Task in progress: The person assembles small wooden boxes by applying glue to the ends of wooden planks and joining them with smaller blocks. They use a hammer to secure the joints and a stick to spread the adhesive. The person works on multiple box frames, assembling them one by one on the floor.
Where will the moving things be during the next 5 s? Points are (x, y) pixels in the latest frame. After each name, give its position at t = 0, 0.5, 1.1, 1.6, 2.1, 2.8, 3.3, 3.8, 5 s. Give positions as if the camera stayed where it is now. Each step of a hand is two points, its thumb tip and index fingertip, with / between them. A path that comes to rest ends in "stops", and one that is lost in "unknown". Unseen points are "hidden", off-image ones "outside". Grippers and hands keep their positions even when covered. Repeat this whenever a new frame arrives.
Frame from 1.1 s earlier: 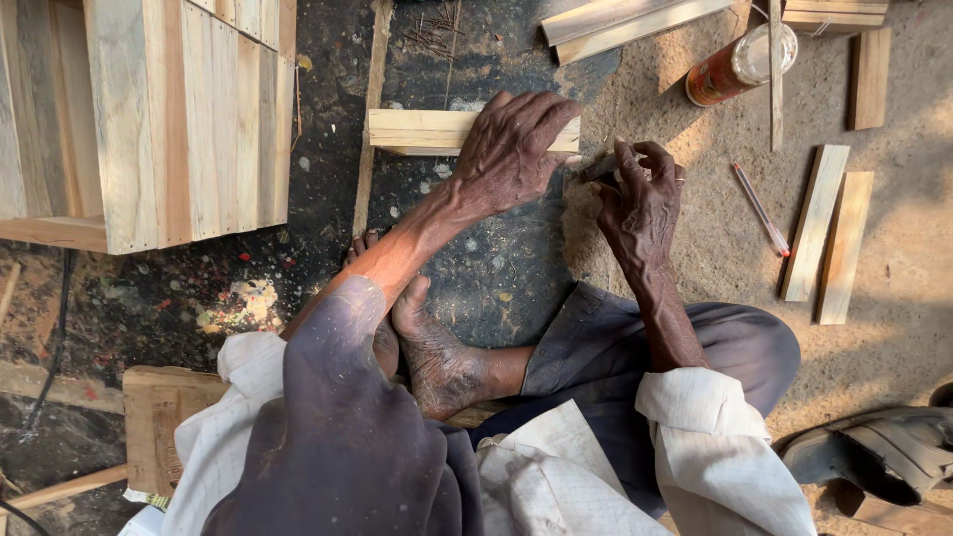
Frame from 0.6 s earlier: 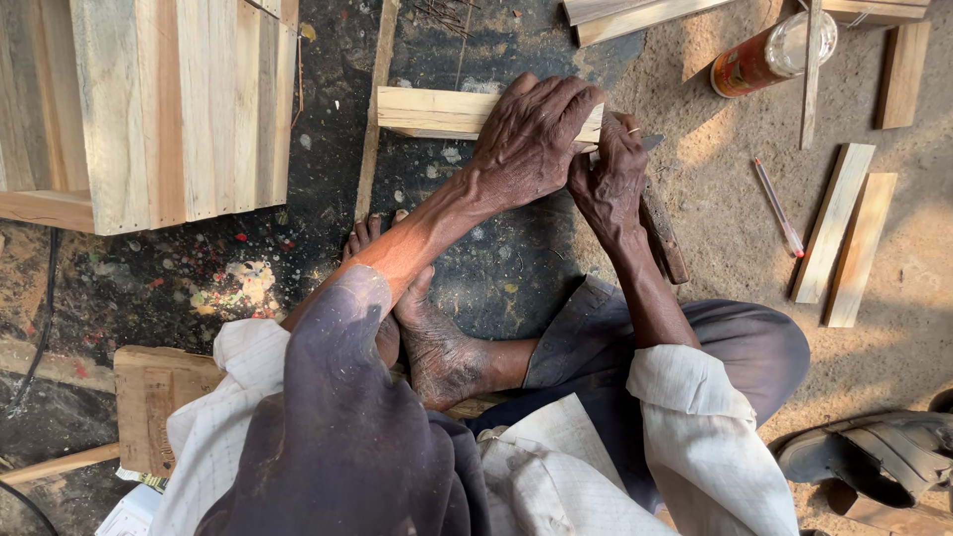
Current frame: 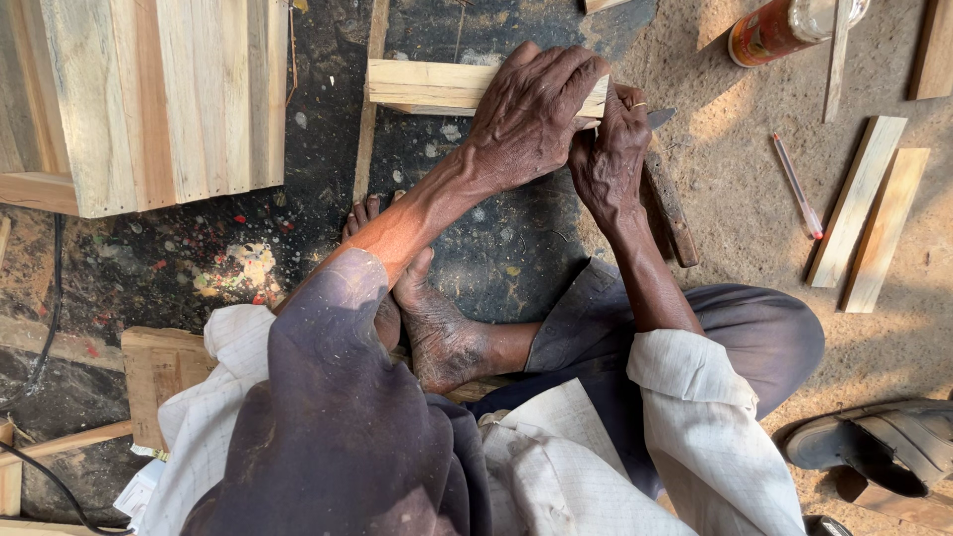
wooden-handled hammer: (661, 191) (661, 191) (661, 191) (661, 191) (658, 207) (667, 136) (704, 139) (656, 137) (674, 134)
small wooden box frame: (487, 89) (486, 90) (482, 93) (485, 90) (505, 77) (508, 80) (503, 83) stops
right hand: (587, 118)/(595, 68) (579, 119)/(597, 69) (561, 114)/(580, 84) (619, 141)/(663, 82) (651, 193)/(651, 185) (662, 167)/(700, 121) (679, 167)/(725, 126) (665, 176)/(692, 128) (665, 169)/(689, 126)

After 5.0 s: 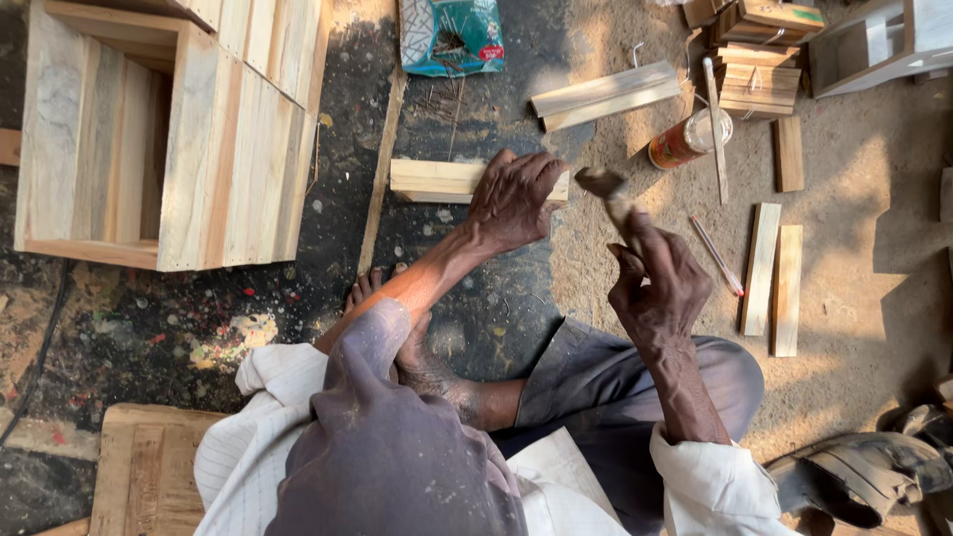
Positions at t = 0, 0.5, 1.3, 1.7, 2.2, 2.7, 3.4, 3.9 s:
wooden-handled hammer: (619, 214) (598, 214) (596, 213) (616, 223) (602, 234) (605, 250) stops
small wooden box frame: (478, 182) (477, 182) (477, 183) (481, 182) (482, 189) (471, 204) (428, 211) (413, 204)
left hand: (538, 199)/(560, 163) (551, 197)/(561, 165) (551, 201)/(563, 167) (539, 189)/(561, 161) (483, 236)/(479, 218) (428, 182)/(440, 177) (494, 248)/(508, 195) (498, 234)/(509, 190)
right hand: (616, 242)/(629, 209) (609, 249)/(618, 213) (602, 239)/(614, 202) (616, 250)/(641, 213) (582, 249)/(610, 198) (508, 273)/(539, 219) (494, 244)/(516, 184) (463, 218)/(485, 202)

